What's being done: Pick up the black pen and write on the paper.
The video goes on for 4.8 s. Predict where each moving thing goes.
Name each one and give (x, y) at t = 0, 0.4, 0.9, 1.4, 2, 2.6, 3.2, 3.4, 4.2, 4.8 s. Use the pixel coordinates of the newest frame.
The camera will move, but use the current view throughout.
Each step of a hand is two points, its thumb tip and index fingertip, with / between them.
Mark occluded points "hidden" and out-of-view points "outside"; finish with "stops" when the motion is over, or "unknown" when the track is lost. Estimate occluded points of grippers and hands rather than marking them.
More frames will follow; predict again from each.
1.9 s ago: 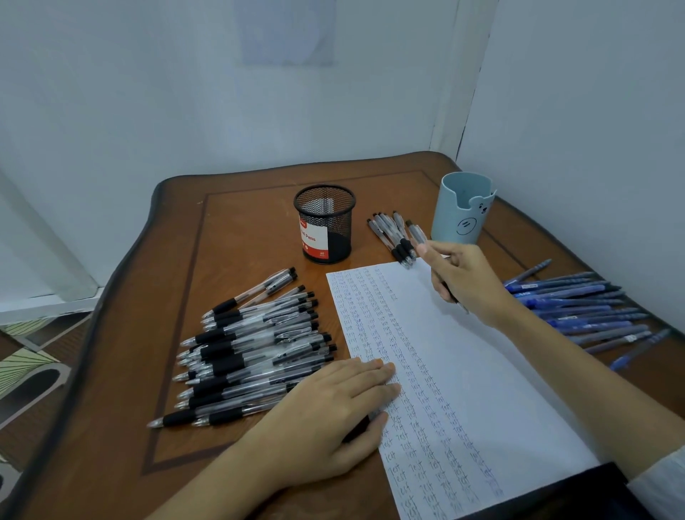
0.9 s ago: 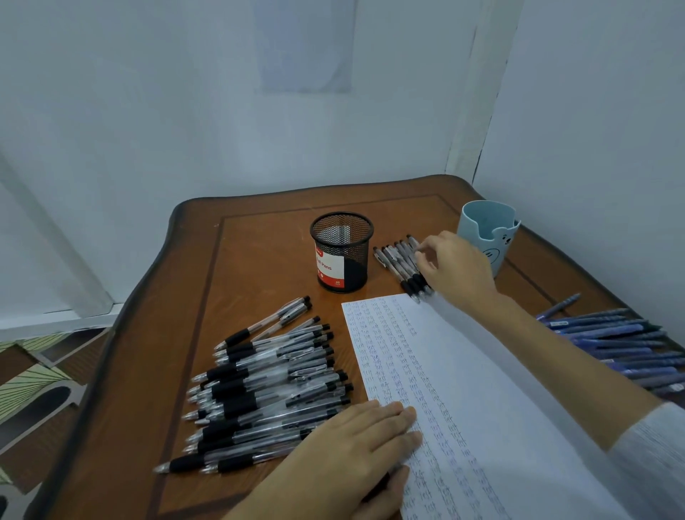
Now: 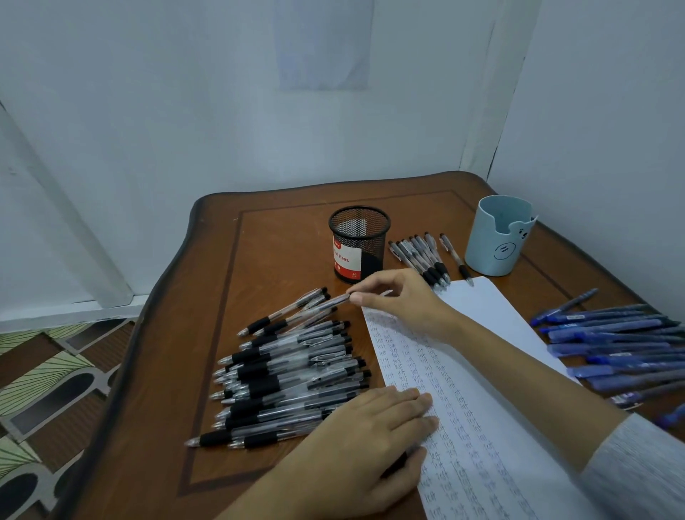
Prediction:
clear pen with black grip: (305, 314) (441, 272) (506, 306) (489, 276) (472, 282) (472, 285) (471, 285) (475, 285) (489, 276) (471, 294)
right hand: (353, 299)/(347, 293) (454, 220)/(443, 227) (476, 270)/(458, 254) (454, 257)/(458, 279) (432, 289)/(451, 307) (432, 299)/(447, 310) (435, 298)/(452, 311) (435, 299)/(452, 310) (446, 276)/(456, 299) (462, 264)/(440, 273)

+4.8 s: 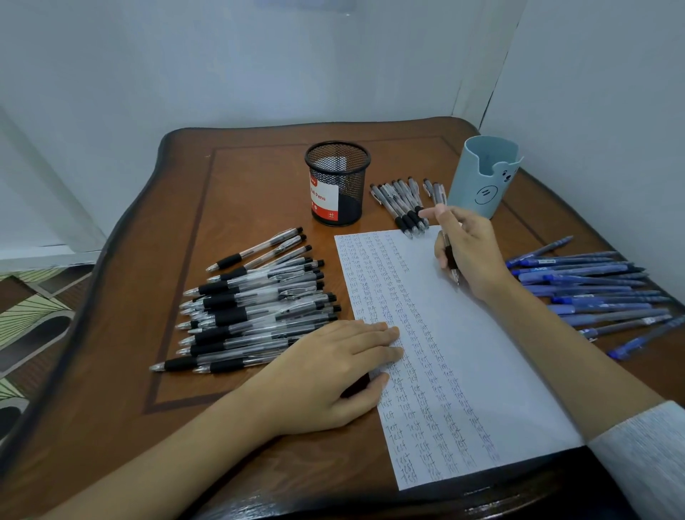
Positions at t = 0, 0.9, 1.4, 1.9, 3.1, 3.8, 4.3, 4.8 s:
clear pen with black grip: (447, 236) (417, 190) (416, 201) hidden hidden hidden hidden hidden
clear pen with black grip: hidden hidden hidden (270, 270) (468, 247) (465, 218) (451, 226) (449, 231)
left hand: (385, 376)/(399, 353) (386, 378)/(400, 352) (385, 377)/(399, 352) (385, 375)/(401, 351) (386, 376)/(399, 352) (399, 390)/(399, 350) stops
right hand: (441, 204)/(419, 214) (411, 185)/(416, 202) (399, 192)/(398, 189) (318, 264)/(311, 253) (469, 188)/(462, 179) (437, 197)/(442, 222) (405, 223)/(427, 250) (410, 244)/(430, 255)

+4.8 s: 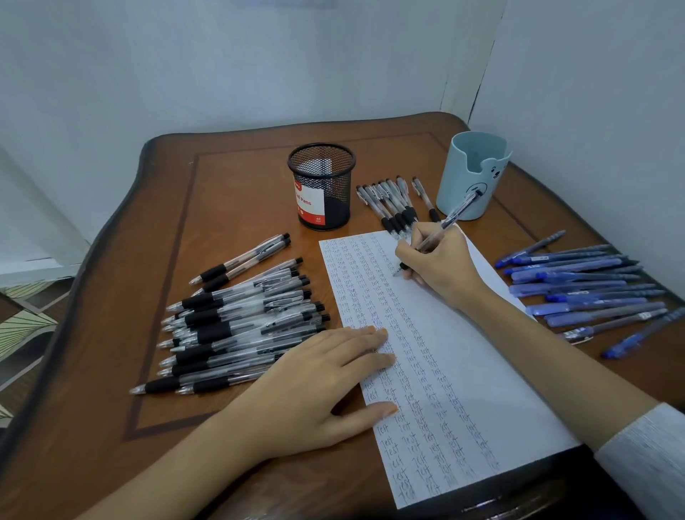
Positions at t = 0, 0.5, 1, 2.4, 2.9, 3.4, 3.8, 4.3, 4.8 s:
clear pen with black grip: (439, 232) (440, 231) (443, 232) (431, 237) (403, 190) (409, 200) hidden hidden hidden
clear pen with black grip: hidden hidden hidden (248, 280) (248, 280) (248, 280) (248, 280) (252, 274) (355, 214)
right hand: (400, 246)/(420, 257) (402, 246)/(420, 256) (404, 246)/(424, 256) (425, 223)/(414, 206) (395, 192)/(402, 178) (400, 190)/(409, 186) (314, 252)/(307, 242) (301, 256)/(295, 249) (396, 168)/(386, 176)

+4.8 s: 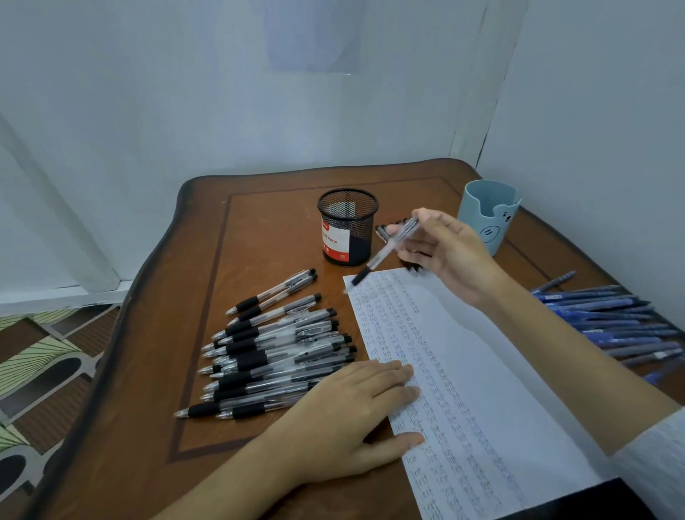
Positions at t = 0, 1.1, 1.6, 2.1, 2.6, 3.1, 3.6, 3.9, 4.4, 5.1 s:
clear pen with black grip: (383, 254) (465, 265) (459, 267) (458, 270) (464, 267) (459, 270) (461, 270) (468, 266) (456, 281) (426, 245)
right hand: (418, 214)/(409, 220) (431, 248)/(433, 265) (419, 276)/(438, 291) (420, 285)/(439, 295) (426, 281)/(445, 291) (421, 284)/(435, 295) (423, 283)/(440, 294) (438, 251)/(441, 276) (437, 255)/(438, 247) (422, 242)/(421, 236)

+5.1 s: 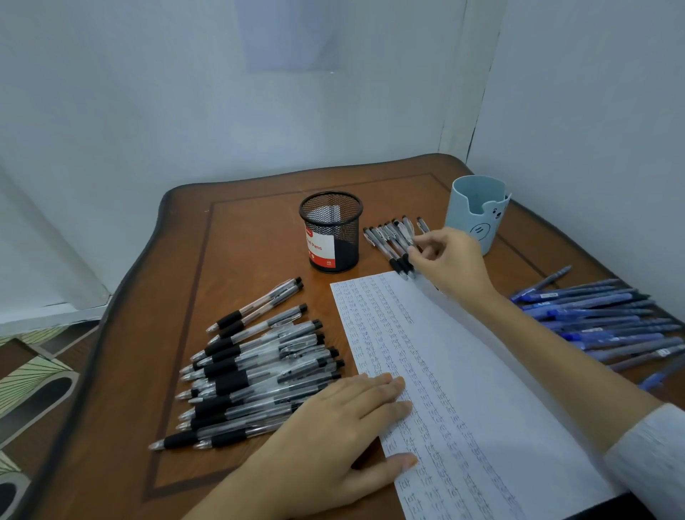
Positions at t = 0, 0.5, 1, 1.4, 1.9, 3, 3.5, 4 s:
clear pen with black grip: (414, 249) (402, 240) hidden hidden hidden hidden hidden hidden
clear pen with black grip: (252, 331) (252, 331) (252, 331) (251, 331) (316, 285) (454, 279) stops
right hand: (411, 245)/(410, 238) (386, 231)/(393, 220) (336, 300)/(328, 291) (304, 306)/(288, 298) (357, 253)/(347, 254) (441, 250)/(417, 274) (400, 280)/(423, 302) (418, 292)/(434, 303)

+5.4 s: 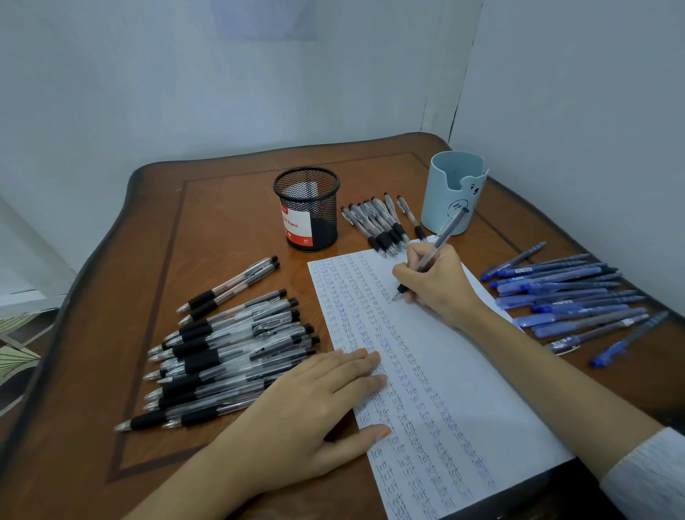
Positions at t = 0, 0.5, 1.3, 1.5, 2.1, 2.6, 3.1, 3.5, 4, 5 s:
clear pen with black grip: (431, 253) (448, 244) (426, 260) (427, 265) (417, 242) (391, 216) hidden hidden hidden hidden
clear pen with black grip: (227, 283) (227, 283) (227, 283) (227, 283) (227, 283) (227, 283) (227, 283) (228, 283) (255, 274) (455, 275)
right hand: (397, 268)/(417, 277) (403, 251)/(421, 265) (413, 228)/(395, 239) (415, 228)/(394, 245) (408, 239)/(407, 212) (371, 210)/(376, 192) (296, 261)/(284, 247) (276, 266)/(259, 254) (297, 274)/(287, 262) (430, 210)/(417, 217)

